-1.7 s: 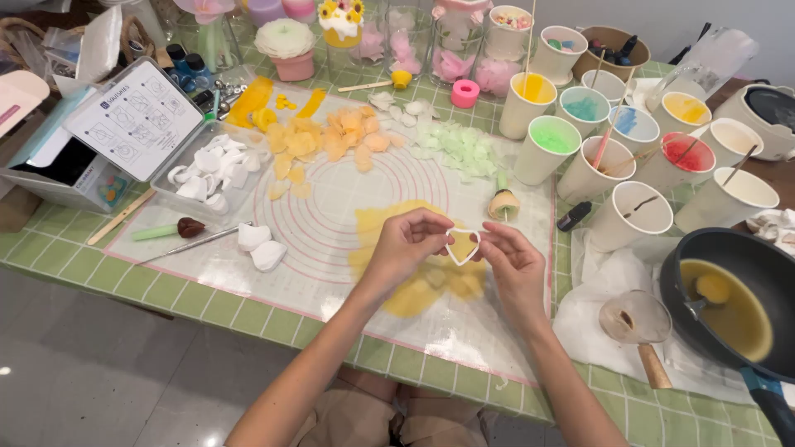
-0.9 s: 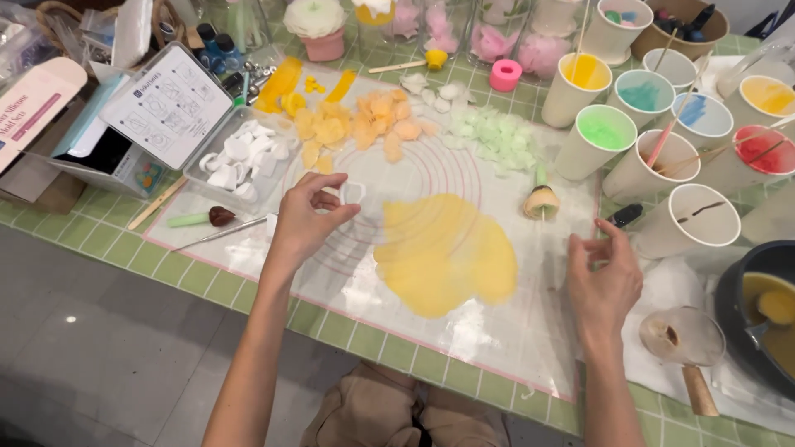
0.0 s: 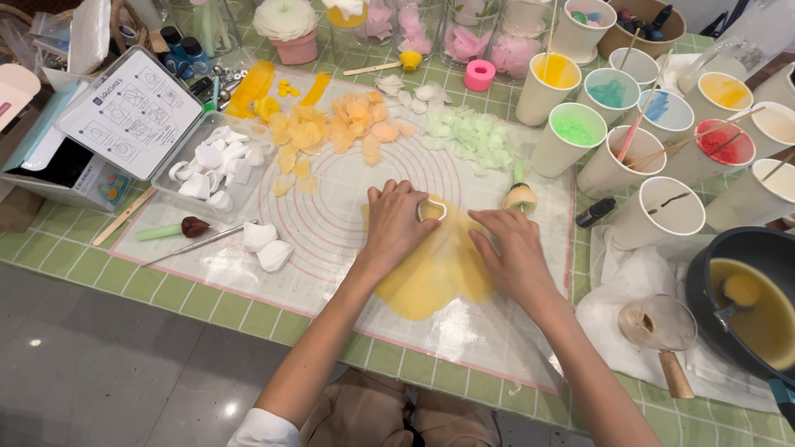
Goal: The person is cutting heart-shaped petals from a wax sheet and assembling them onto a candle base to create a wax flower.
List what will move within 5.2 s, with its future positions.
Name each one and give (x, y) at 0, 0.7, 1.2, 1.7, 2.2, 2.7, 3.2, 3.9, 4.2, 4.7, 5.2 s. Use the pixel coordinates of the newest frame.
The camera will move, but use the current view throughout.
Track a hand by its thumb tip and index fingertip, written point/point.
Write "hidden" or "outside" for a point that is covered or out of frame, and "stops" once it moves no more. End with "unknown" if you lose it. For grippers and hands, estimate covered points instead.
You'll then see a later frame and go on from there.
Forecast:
white heart-shaped outline cutter: (432, 211) (431, 208) (432, 209) (434, 207) (431, 212) (437, 208) (437, 208) (435, 207) (431, 215) (417, 214) (405, 246)
yellow heart-shaped wax petal: hidden hidden hidden hidden hidden hidden hidden hidden hidden (417, 214) (405, 246)
left hand: (437, 226)/(428, 201) (436, 221)/(427, 197) (438, 224)/(426, 199) (440, 224)/(425, 201) (437, 228)/(419, 208) (432, 221)/(432, 201) (438, 217)/(438, 206) (436, 222)/(434, 200) (424, 230)/(428, 213) (421, 219)/(424, 212) (413, 246)/(416, 244)
right hand: (472, 236)/(471, 216) (448, 221)/(442, 205) (464, 226)/(442, 214) (469, 227)/(442, 210) (465, 231)/(442, 213) (472, 224)/(458, 183) (470, 226)/(463, 186) (472, 226)/(464, 186) (471, 228)/(464, 187) (437, 238)/(437, 196) (417, 266)/(416, 222)

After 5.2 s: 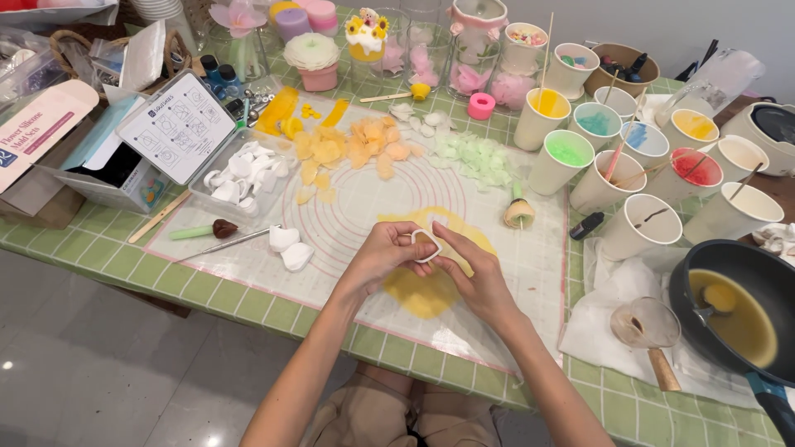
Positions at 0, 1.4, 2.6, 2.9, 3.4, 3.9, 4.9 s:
white heart-shaped outline cutter: (425, 246) (449, 261) (415, 269) (390, 265) (347, 270) stops
white concave petal mold half: (283, 237) (283, 237) (283, 237) (283, 237) (283, 237) (329, 238) (429, 238)
yellow heart-shaped wax petal: (425, 246) (449, 261) (423, 261) (407, 256) (395, 248) (302, 218) (384, 219)
left hand: (432, 246)/(434, 245) (454, 263)/(458, 259) (405, 262)/(414, 246) (376, 256)/(387, 243) (329, 267)/(347, 250) (294, 222)/(299, 217) (371, 219)/(369, 211)
right hand: (436, 263)/(436, 224) (456, 278)/(455, 248) (438, 266)/(434, 247) (428, 260)/(421, 249) (418, 249)/(407, 242) (343, 229)/(336, 216) (437, 229)/(425, 220)

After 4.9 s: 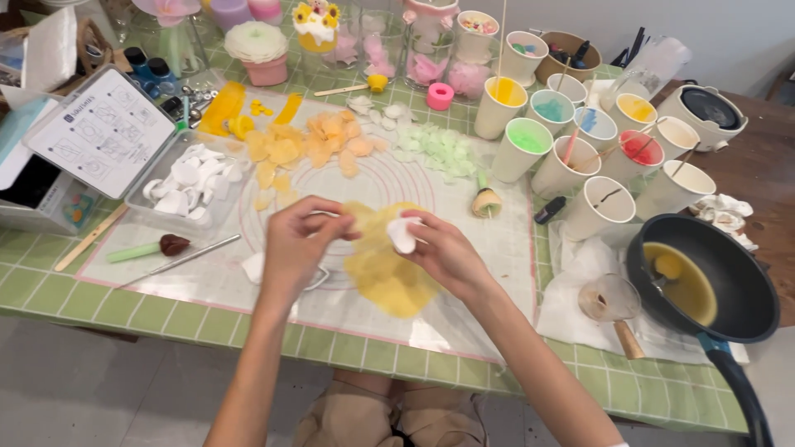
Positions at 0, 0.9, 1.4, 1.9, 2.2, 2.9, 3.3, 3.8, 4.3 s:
white concave petal mold half: (402, 235) (459, 249) (463, 251) (482, 237) (485, 235) (548, 225) (486, 236) (477, 246) (480, 245)
yellow heart-shaped wax petal: (358, 219) (459, 239) (461, 242) (462, 239) (462, 238) (456, 221) (482, 243) stops
left hand: (344, 219)/(341, 210) (464, 230)/(455, 229) (464, 238)/(453, 233) (463, 234)/(454, 231) (465, 233)/(455, 230) (457, 219)/(446, 218) (487, 243)/(478, 232) (477, 241)/(465, 233) (475, 239)/(470, 233)
right hand: (411, 225)/(398, 216) (482, 234)/(449, 230) (485, 236)/(455, 233) (498, 232)/(469, 223) (484, 247)/(471, 220) (521, 239)/(540, 207) (506, 234)/(485, 231) (496, 239)/(466, 236) (493, 240)/(468, 235)

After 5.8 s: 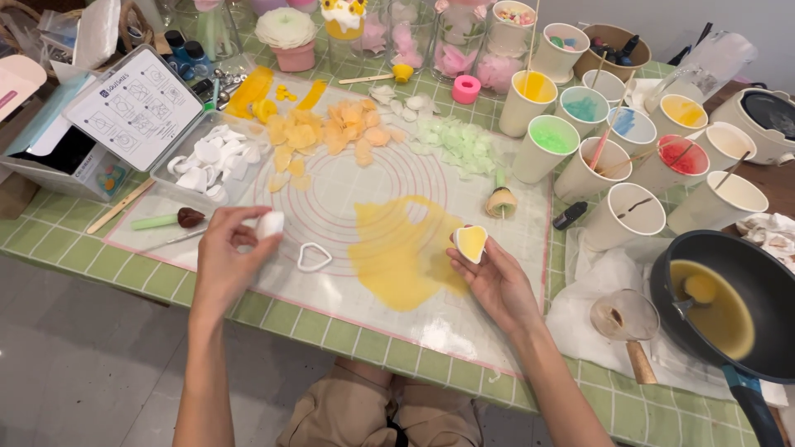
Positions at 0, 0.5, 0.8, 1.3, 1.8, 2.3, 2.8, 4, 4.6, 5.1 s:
white concave petal mold half: (471, 243) (479, 241) (479, 244) (477, 247) (479, 249) (492, 240) (494, 247) (494, 249) (500, 244) (508, 242)
white convex petal mold half: (270, 225) (434, 219) (462, 222) (478, 242) (480, 244) (495, 232) (495, 241) (495, 244) (500, 239) (507, 236)
left hand: (279, 248)/(273, 218) (429, 232)/(440, 200) (458, 232)/(465, 208) (473, 238)/(483, 221) (476, 240)/(485, 223) (498, 236)/(501, 198) (500, 245)/(501, 235) (507, 249)/(498, 244) (501, 236)/(501, 239) (508, 249)/(509, 235)
right hand: (494, 241)/(466, 229) (504, 242)/(476, 228) (503, 241)/(476, 230) (501, 241)/(474, 228) (505, 237)/(473, 231) (500, 244)/(489, 222) (500, 252)/(495, 236) (516, 251)/(500, 232) (512, 247)/(502, 229) (526, 244)/(515, 225)

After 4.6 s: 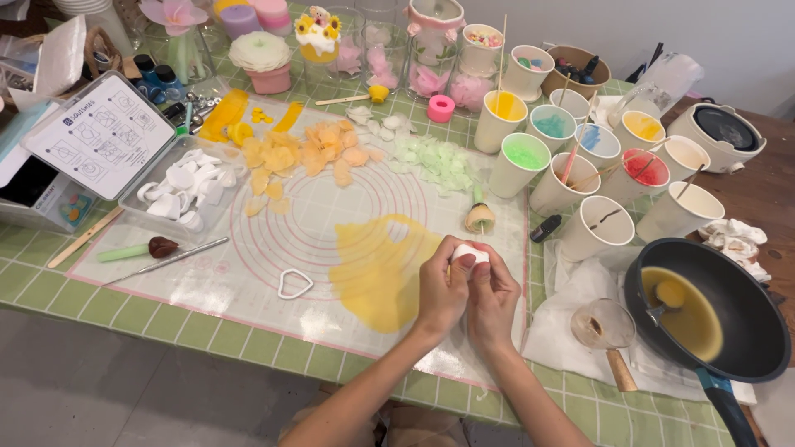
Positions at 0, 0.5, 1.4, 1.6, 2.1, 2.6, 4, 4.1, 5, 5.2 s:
white heart-shaped outline cutter: (294, 283) (294, 283) (294, 283) (294, 283) (294, 283) (294, 283) (294, 283) (294, 283) (419, 245) (421, 244)
white concave petal mold half: (471, 258) (479, 255) (467, 254) (474, 251) (469, 256) (467, 260) (473, 246) (474, 249) (462, 276) (459, 282)
white convex petal mold half: (471, 253) (477, 249) (466, 248) (468, 245) (429, 232) (437, 256) (271, 227) (269, 229) (257, 248) (257, 248)
yellow heart-shaped wax petal: hidden hidden hidden hidden (468, 255) (466, 260) (290, 193) stops
left hand: (471, 250)/(471, 253) (479, 263)/(480, 249) (462, 250)/(453, 230) (464, 251)/(434, 217) (427, 229)/(436, 213) (460, 258)/(464, 239) (294, 235)/(274, 228) (289, 253)/(272, 238) (415, 265)/(431, 222) (416, 261)/(433, 220)
right hand: (483, 261)/(473, 242) (497, 257)/(485, 238) (484, 258)/(474, 228) (484, 255)/(477, 232) (490, 257)/(469, 237) (484, 260)/(470, 254) (491, 248)/(468, 233) (493, 248)/(472, 231) (485, 253)/(473, 247) (458, 258)/(454, 241)

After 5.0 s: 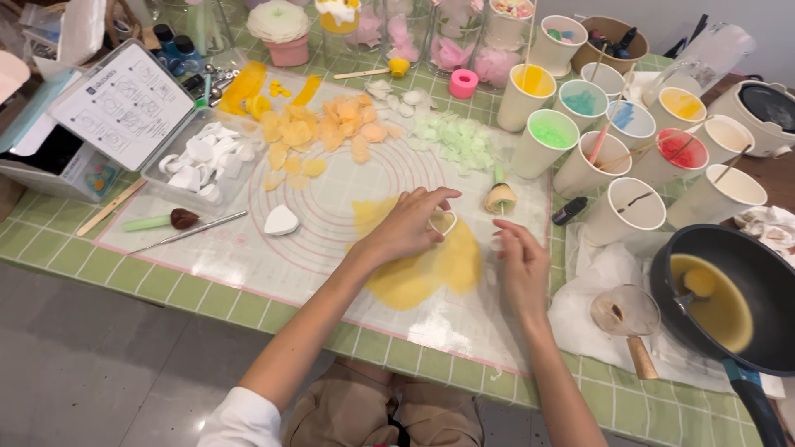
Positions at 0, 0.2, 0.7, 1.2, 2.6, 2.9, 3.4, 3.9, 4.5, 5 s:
white concave petal mold half: (484, 255) (481, 261) hidden hidden (463, 242) (464, 243) (466, 245) (498, 247) stops
left hand: (436, 242)/(455, 198) (437, 238)/(457, 197) (434, 237)/(455, 199) (429, 227)/(434, 206) (436, 225)/(428, 217) (437, 229)/(428, 217) (437, 231)/(429, 214) (435, 225)/(450, 214) (434, 227)/(452, 206) (437, 232)/(452, 201)
right hand: (510, 232)/(497, 225) (482, 236)/(478, 219) (451, 234)/(458, 212) (442, 233)/(450, 214) (437, 229)/(448, 225) (440, 229)/(449, 225) (447, 228)/(455, 215) (494, 217)/(487, 241) stops

